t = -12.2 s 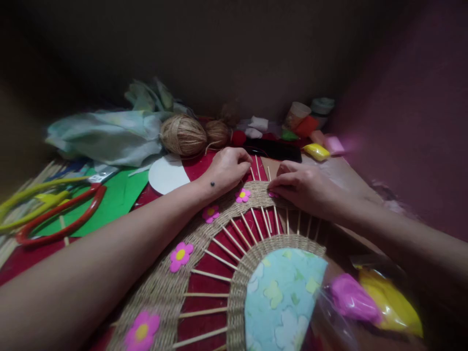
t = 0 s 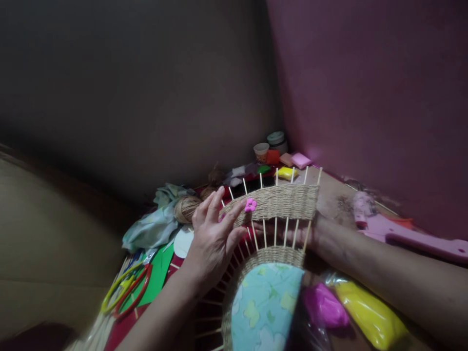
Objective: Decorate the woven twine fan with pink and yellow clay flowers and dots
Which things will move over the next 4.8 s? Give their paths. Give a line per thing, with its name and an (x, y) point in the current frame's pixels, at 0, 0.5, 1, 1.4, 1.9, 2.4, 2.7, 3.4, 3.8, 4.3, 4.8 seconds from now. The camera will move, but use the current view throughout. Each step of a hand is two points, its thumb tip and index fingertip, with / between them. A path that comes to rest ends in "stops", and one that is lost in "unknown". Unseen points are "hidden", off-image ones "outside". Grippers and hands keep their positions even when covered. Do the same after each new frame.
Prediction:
woven twine fan with pink flowers: (245, 271) (245, 271) (235, 269) (234, 275) (230, 284) (224, 284) stops
plastic bag of yellow clay: (366, 312) (366, 312) (366, 312) (366, 312) (366, 312) (330, 287) (270, 252) (268, 241) (270, 239) (274, 247) (275, 244)
left hand: (243, 227)/(244, 202) (244, 231)/(246, 207) (225, 222)/(223, 210) (222, 222)/(220, 214) (237, 239)/(238, 219) (270, 277)/(279, 254) (255, 252)/(259, 242) (251, 242)/(249, 227) (254, 243)/(260, 247) (262, 247)/(269, 254) (257, 245)/(259, 254)

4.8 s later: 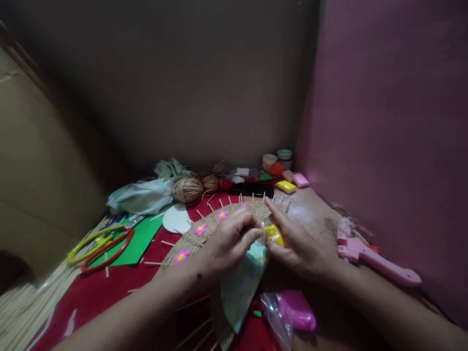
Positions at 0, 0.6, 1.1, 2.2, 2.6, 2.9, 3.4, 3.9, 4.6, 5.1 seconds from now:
plastic bag of yellow clay: (273, 235) (274, 237) (273, 233) (278, 238) (284, 247) (296, 262) (298, 266) stops
small bit of yellow clay: hidden hidden (255, 220) (240, 202) (235, 201) (230, 200) (223, 198) hidden hidden hidden
left hand: (260, 231)/(260, 238) (256, 235)/(258, 244) (256, 217)/(259, 223) (242, 205)/(237, 196) (246, 207)/(243, 209) (244, 202)/(237, 205) (227, 185)/(223, 195) (224, 186)/(225, 200) (220, 185)/(225, 199) (228, 187)/(233, 190)
right hand: (270, 241)/(266, 199) (270, 244)/(258, 204) (276, 240)/(251, 214) (279, 244)/(262, 229) (286, 254)/(278, 241) (275, 262)/(279, 243) (271, 226)/(267, 211) (274, 224)/(268, 209) (276, 223)/(272, 210) (276, 220)/(271, 211)

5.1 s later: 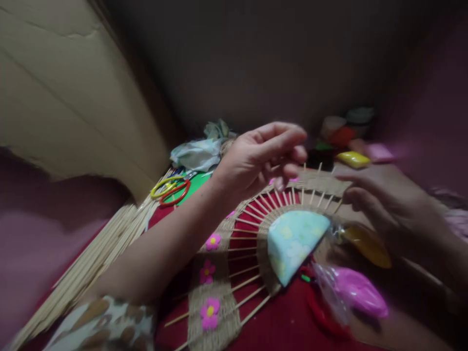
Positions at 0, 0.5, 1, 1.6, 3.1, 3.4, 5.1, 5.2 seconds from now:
woven twine fan with pink flowers: (263, 229) (263, 229) (263, 229) (263, 217) (278, 204) (280, 204) (274, 206) (274, 206)
small bit of yellow clay: hidden (298, 142) (302, 150) hidden hidden hidden (314, 156) (318, 159)
left hand: (298, 135)/(305, 139) (305, 143)/(312, 133) (313, 157)/(311, 146) (302, 161)/(294, 160) (304, 157)/(306, 157) (305, 154)/(306, 161) (317, 155)/(310, 156) (320, 158)/(316, 159)
right hand: (347, 189)/(334, 179) (390, 168)/(358, 165) (423, 155)/(379, 156) (363, 166)/(369, 168) (354, 164)/(335, 149) (353, 163)/(339, 150) (351, 152)/(364, 134) (335, 156)/(333, 148)

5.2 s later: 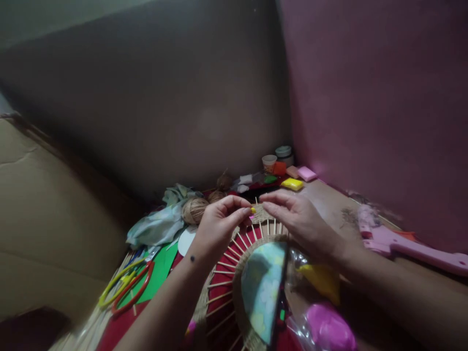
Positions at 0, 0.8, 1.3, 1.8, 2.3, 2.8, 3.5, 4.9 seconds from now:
plastic bag of yellow clay: (320, 281) (320, 281) (320, 281) (320, 281) (320, 281) (320, 281) (307, 272) (325, 270)
small bit of yellow clay: (253, 210) (250, 212) (247, 214) (261, 211) (259, 215) (268, 224) (287, 254) hidden
tiny scrap of yellow clay: hidden hidden (265, 203) (264, 211) (262, 215) (270, 204) (301, 233) (309, 222)
left hand: (253, 209)/(252, 210) (257, 219)/(262, 219) (249, 214)/(248, 216) (261, 221)/(268, 219) (259, 218)/(260, 222) (270, 225)/(269, 229) (295, 260)/(292, 261) (306, 266)/(317, 266)
right hand: (262, 204)/(260, 197) (258, 219)/(263, 227) (266, 204)/(266, 207) (264, 212)/(262, 210) (260, 217)/(261, 218) (271, 205)/(270, 209) (302, 241)/(300, 249) (313, 220)/(313, 231)

